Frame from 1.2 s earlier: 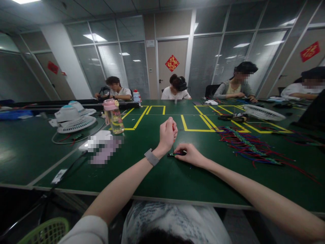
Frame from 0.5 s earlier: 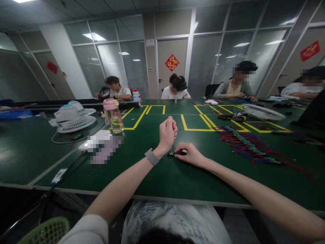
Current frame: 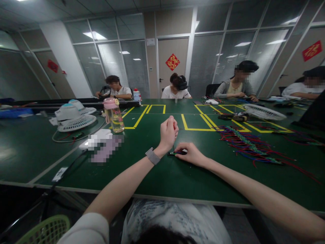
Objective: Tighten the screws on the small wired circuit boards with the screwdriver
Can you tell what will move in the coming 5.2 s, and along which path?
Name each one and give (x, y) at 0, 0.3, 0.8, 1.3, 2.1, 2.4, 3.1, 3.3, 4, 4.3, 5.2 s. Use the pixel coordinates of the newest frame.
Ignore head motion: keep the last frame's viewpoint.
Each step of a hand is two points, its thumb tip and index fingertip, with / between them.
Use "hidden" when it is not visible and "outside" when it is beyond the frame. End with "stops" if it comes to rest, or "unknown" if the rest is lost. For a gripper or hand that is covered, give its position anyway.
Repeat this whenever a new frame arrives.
left hand: (174, 116)/(175, 128) (177, 118)/(179, 130) (173, 115)/(174, 124) (174, 117)/(174, 125) (185, 126)/(186, 125) (183, 127)/(191, 124) (178, 125)/(184, 123) (179, 125)/(184, 123) (180, 126)/(184, 125) stops
right hand: (176, 156)/(175, 154) (176, 155)/(174, 154) (176, 155)/(174, 154) (176, 155)/(174, 154) (177, 155)/(174, 152) (177, 155)/(174, 152) (231, 136)/(227, 126) (252, 140)/(247, 129) (242, 143)/(236, 135) (240, 142)/(234, 134) (237, 139)/(229, 132)

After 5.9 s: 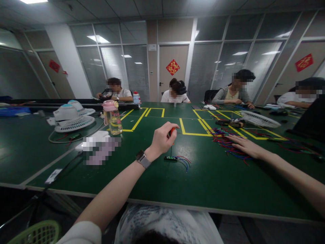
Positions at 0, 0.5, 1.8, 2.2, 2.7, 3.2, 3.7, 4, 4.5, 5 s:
left hand: (176, 130)/(179, 130) (176, 130)/(179, 130) (179, 128)/(183, 125) (182, 131)/(184, 127) (179, 127)/(182, 127) (178, 127)/(184, 126) (178, 127)/(184, 126) (181, 129)/(183, 127) (179, 128)/(182, 126) (178, 127)/(183, 124)
right hand: (233, 144)/(225, 137) (233, 142)/(227, 135) (174, 161)/(170, 157) (177, 162)/(173, 158) (173, 162)/(169, 158) stops

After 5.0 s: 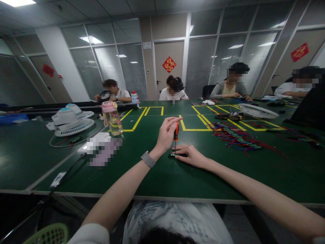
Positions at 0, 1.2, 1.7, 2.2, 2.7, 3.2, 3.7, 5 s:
orange and black screwdriver: (176, 137) (174, 135) (167, 135) (169, 135) stops
left hand: (178, 123)/(183, 120) (175, 124)/(182, 120) (168, 126)/(173, 120) (170, 127)/(174, 121) (168, 125)/(172, 120) (175, 130)/(178, 125) (169, 124)/(174, 121) (168, 123)/(174, 120)

